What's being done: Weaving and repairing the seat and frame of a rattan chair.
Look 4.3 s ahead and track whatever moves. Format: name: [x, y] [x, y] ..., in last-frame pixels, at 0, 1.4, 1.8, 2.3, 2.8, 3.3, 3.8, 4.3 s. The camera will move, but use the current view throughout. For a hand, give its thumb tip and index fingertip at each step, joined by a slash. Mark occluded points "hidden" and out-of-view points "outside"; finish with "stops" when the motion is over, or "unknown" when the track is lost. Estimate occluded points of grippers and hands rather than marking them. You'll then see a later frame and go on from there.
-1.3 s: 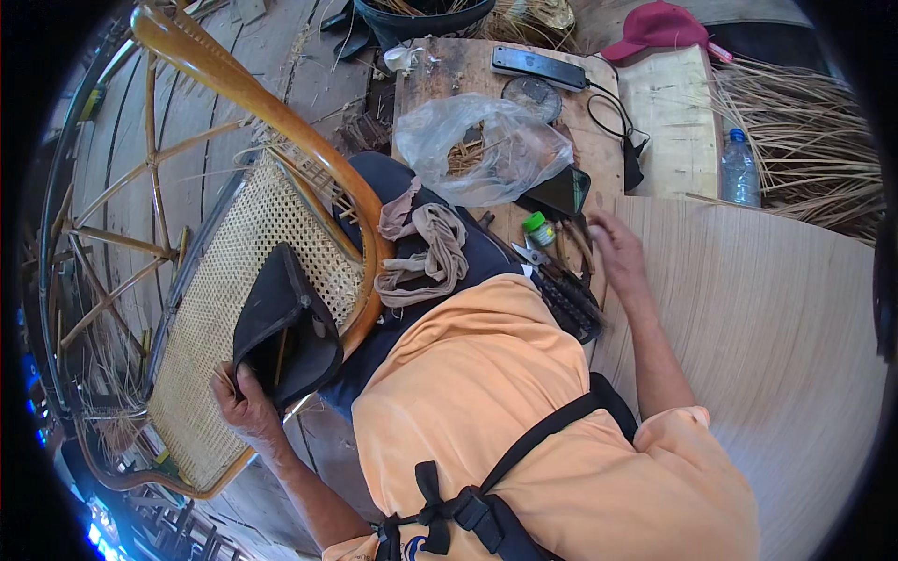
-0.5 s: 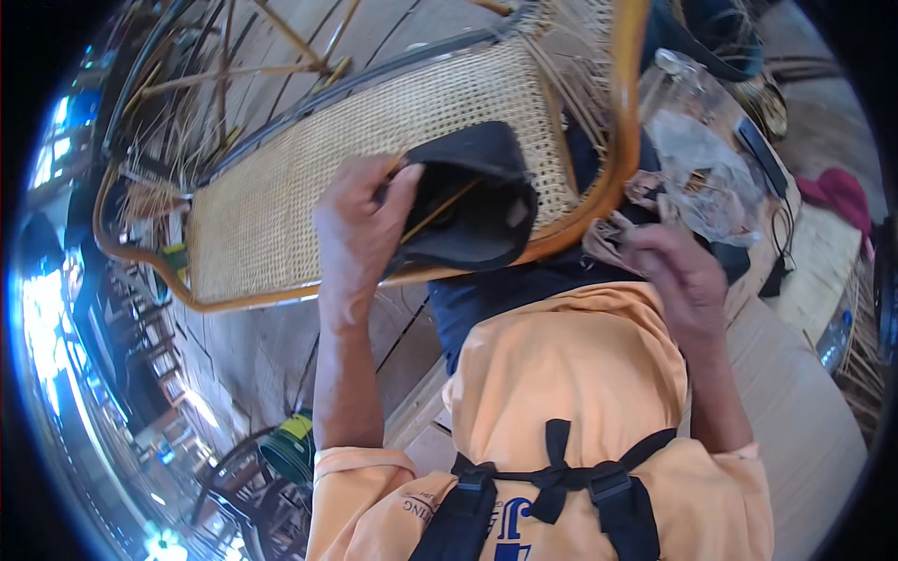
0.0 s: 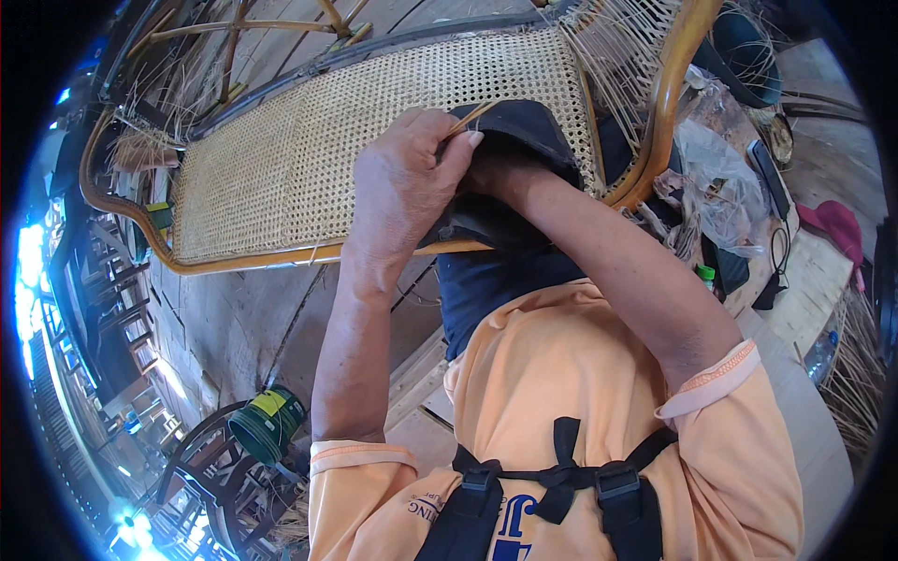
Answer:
black zippered pouch: [512, 161] [529, 159] [515, 159] [505, 177] [551, 205] [435, 152] [385, 165] [373, 151]
short rattan strips: [473, 116] [510, 119] [495, 122] [407, 182] hidden hidden hidden [406, 148]
yellow pencil: hidden hidden hidden hidden hidden [510, 194] [513, 183] [489, 180]
blue and black pen: hidden hidden hidden hidden hidden [541, 190] [519, 175] [496, 161]
green lighter: hidden hidden hidden hidden hidden hidden [485, 156] [509, 123]
left hand: [472, 141]/[458, 138] [488, 141]/[474, 136] [485, 146]/[470, 139] [419, 183]/[410, 192] [470, 169]/[449, 191] [356, 149]/[358, 171] [299, 165]/[281, 174] [410, 174]/[395, 152]
right hand: [446, 157]/[434, 138] [444, 168]/[438, 155] unknown

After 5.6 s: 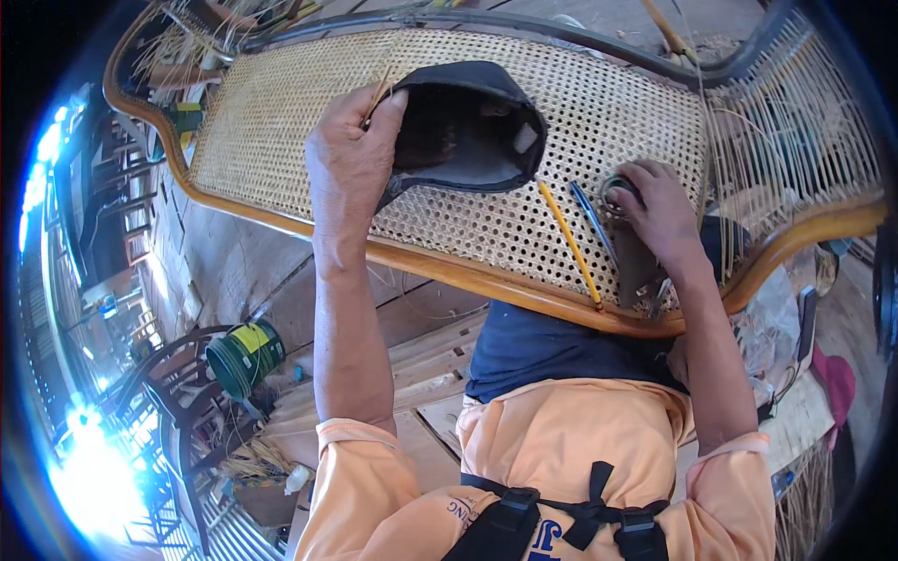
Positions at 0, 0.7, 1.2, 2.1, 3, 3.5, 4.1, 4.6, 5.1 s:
black zippered pouch: [462, 128] [459, 120] [476, 120] [483, 122] [484, 102] [469, 118] [482, 112] [469, 117] [466, 117]
short rattan strips: [379, 94] [388, 78] [422, 97] [424, 88] [430, 82] [407, 78] [440, 92] [421, 65] [412, 69]
small tape roll: [619, 192] [623, 180] stops
green lighter: hidden [622, 166] [628, 167] [641, 168] stops
brown worn sandpaper piece: hidden hidden hidden [519, 218] [540, 239] stops
left hand: [400, 99]/[390, 90] [408, 88]/[396, 76] [423, 107]/[415, 97] [430, 95]/[419, 92] [447, 91]/[430, 96] [418, 88]/[407, 84] [439, 99]/[427, 94] [434, 76]/[421, 74] [420, 80]/[407, 81]
right hand: [619, 191]/[622, 167] [634, 162]/[642, 148] [595, 150]/[577, 129] [543, 263]/[556, 190] [458, 150]/[452, 141] [422, 126]/[417, 108] [420, 116]/[415, 105] [432, 111]/[425, 90] [415, 106]/[420, 79]

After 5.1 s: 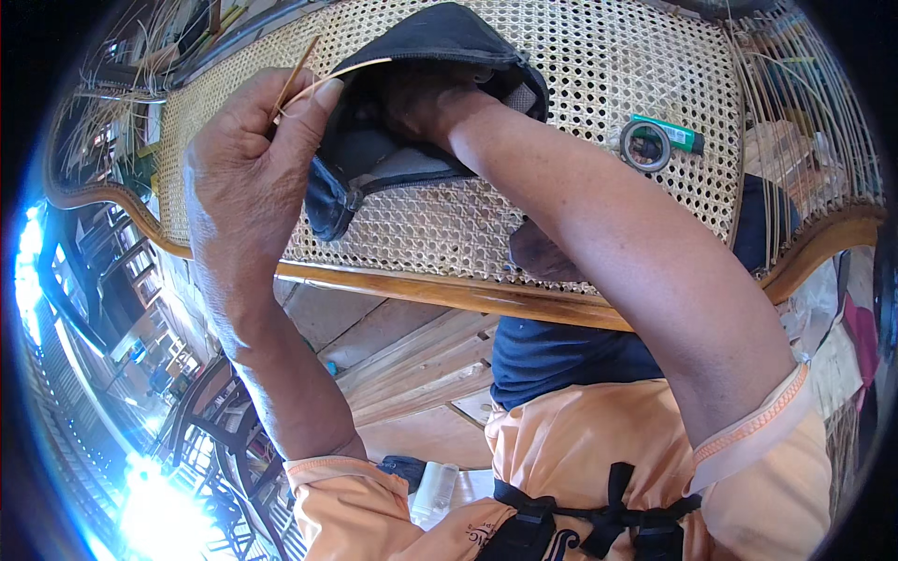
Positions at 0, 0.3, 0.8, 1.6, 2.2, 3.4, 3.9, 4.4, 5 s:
black zippered pouch: [425, 101] [434, 111] [442, 131] [428, 112] [453, 107] [457, 89] [447, 84] [447, 82] [459, 85]
short rattan strips: [317, 79] [309, 54] [323, 83] [440, 146] [377, 70] [422, 77] [418, 88] [419, 93] [368, 34]
short metal tool bit: hidden hidden hidden hidden hidden hidden [491, 133] [505, 151] [510, 134]
left hand: [331, 92]/[318, 94] [340, 66]/[324, 74] [332, 98]/[311, 118] [429, 168]/[405, 150] [390, 75]/[378, 74] [424, 90]/[406, 92] [421, 102]/[405, 107] [425, 108]/[410, 113] [379, 44]/[366, 62]
right hand: [362, 97]/[360, 61] [389, 100]/[389, 79] [422, 119]/[416, 91] [426, 135]/[413, 120] [474, 166]/[448, 142] [459, 76]/[454, 67] [498, 141]/[485, 132] [512, 141]/[495, 136] [525, 122]/[508, 119]

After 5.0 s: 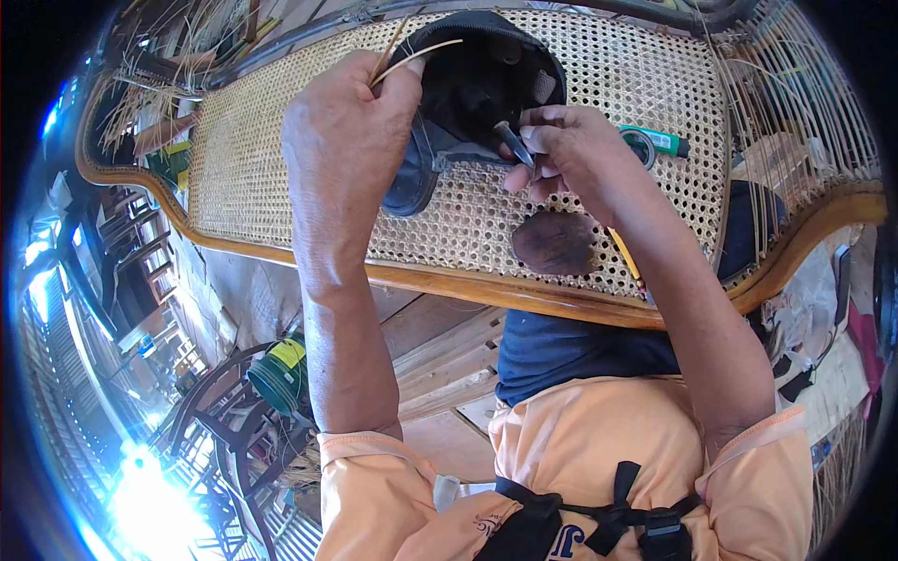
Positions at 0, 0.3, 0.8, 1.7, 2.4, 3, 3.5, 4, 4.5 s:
black zippered pouch: [470, 98] [474, 103] [449, 107] [507, 107] [500, 138] [493, 141] [485, 128] [454, 111] [472, 119]
short rattan strips: [401, 55] [420, 35] [356, 47] [408, 123] [415, 143] [418, 158] [431, 177] [387, 109] [410, 115]
small tape roll: [637, 149] [637, 149] [637, 149] [637, 149] [608, 176] [628, 152] [628, 152] [628, 147] [628, 142]
green lighter: [657, 142] [657, 142] [657, 142] [657, 142] [611, 154] [664, 76] [616, 13] [542, 69] hidden
short metal tool bit: [515, 144] [529, 137] [521, 108] hidden hidden hidden hidden hidden hidden
left hand: [410, 63]/[398, 77] [429, 47]/[411, 64] [377, 71]/[363, 102] [412, 121]/[414, 93] [424, 150]/[423, 119] [414, 166]/[407, 131] [432, 179]/[426, 150] [395, 111]/[397, 94] [417, 123]/[417, 109]
right hand: [527, 133]/[514, 132] [545, 120]/[529, 121] [535, 99]/[521, 99] [448, 150]/[441, 133] [634, 178]/[619, 142] [655, 78]/[654, 64] [601, 13]/[619, 8] [524, 84]/[534, 61] [639, 174]/[628, 116]

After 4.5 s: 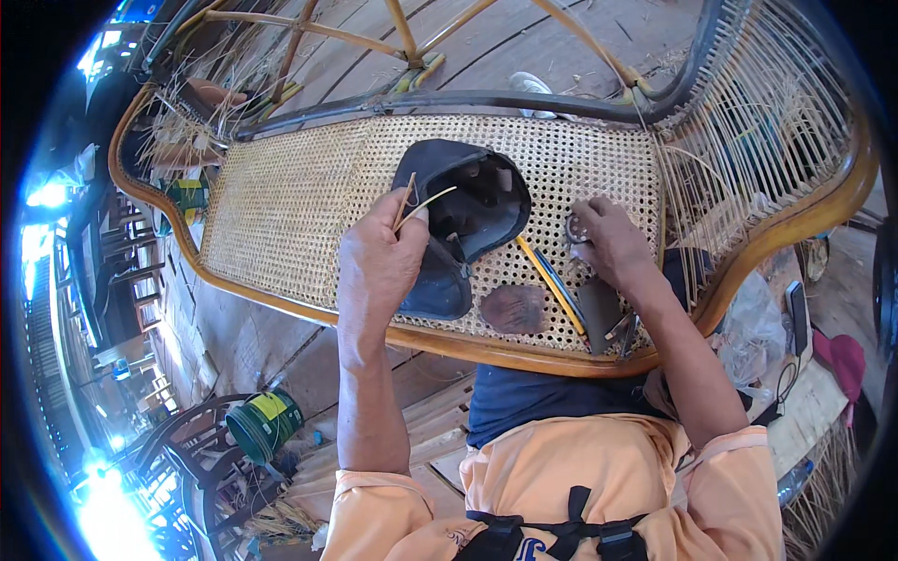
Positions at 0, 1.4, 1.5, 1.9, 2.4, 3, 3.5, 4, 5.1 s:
black zippered pouch: [456, 213] [472, 230] [470, 231] [470, 230] [467, 232] [469, 230] [468, 232] [470, 232] [551, 366]
short rattan strips: [414, 206] [436, 233] [438, 237] [433, 225] [438, 234] [438, 234] [438, 237] [441, 244] hidden
yellow pencil: [551, 286] [551, 286] [551, 286] [551, 286] [559, 281] [479, 255] [479, 262] [477, 267] [607, 450]
blue and black pen: [560, 286] [560, 286] [560, 286] [596, 221] [604, 233] [601, 216] [493, 288] hidden hidden
gray folded sandpaper: [599, 311] [619, 291] [593, 281] [480, 245] [479, 251] hidden hidden hidden hidden
brown worn sandpaper piece: [514, 309] [514, 309] [514, 309] [514, 309] [514, 309] [514, 309] [514, 309] [543, 306] hidden
left hand: [419, 213]/[418, 202] [440, 246]/[439, 225] [441, 249]/[439, 228] [433, 238]/[432, 217] [438, 244]/[436, 223] [440, 245]/[437, 225] [439, 251]/[436, 231] [445, 255]/[440, 233] [561, 461]/[556, 410]
right hand: [586, 252]/[577, 206] [615, 310]/[640, 264] [590, 305]/[610, 260] [581, 262]/[586, 247] [598, 321]/[598, 317] [617, 241]/[628, 241] [512, 274]/[515, 256] [554, 302]/[553, 315] [689, 458]/[652, 419]

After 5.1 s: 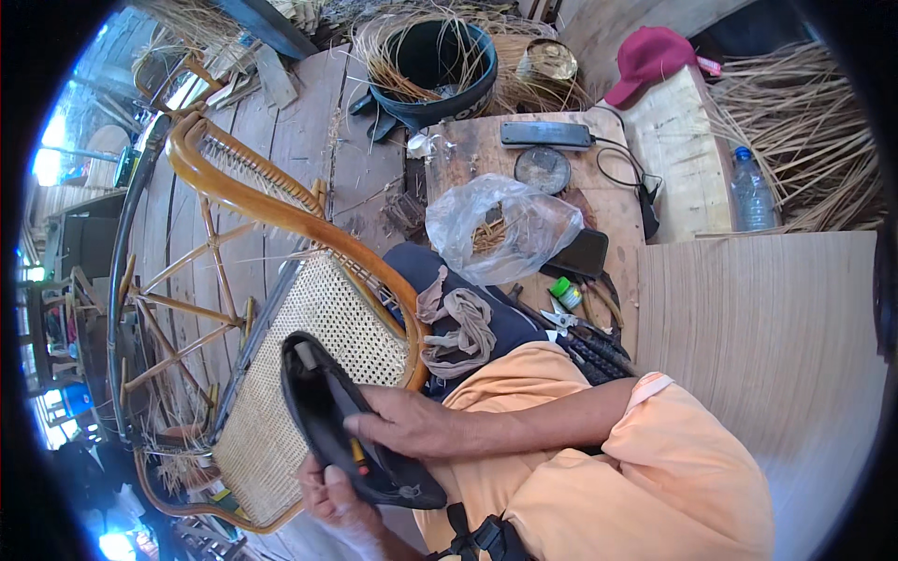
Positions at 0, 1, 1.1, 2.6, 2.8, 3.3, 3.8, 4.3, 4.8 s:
black zippered pouch: [351, 428] [659, 176] [665, 166] [652, 167] [652, 167] [652, 167] [652, 167] [646, 177] [641, 174]
short rattan strips: hidden [297, 438] [298, 437] [357, 396] [355, 396] [364, 394] [363, 386] [360, 385] [388, 280]
left hand: [319, 476]/[309, 455] [311, 421]/[317, 412] [311, 420]/[317, 413] [354, 395]/[360, 392] [357, 396]/[362, 393] [364, 393]/[371, 391] [360, 386]/[366, 384] [359, 386]/[364, 383] [464, 265]/[439, 262]
right hand: [347, 430]/[350, 420] [680, 102]/[661, 96] [682, 103]/[669, 97] [595, 342]/[597, 329] [590, 350]/[590, 342] [605, 337]/[607, 336] [708, 141]/[713, 147] [678, 162]/[675, 165] [552, 217]/[566, 188]

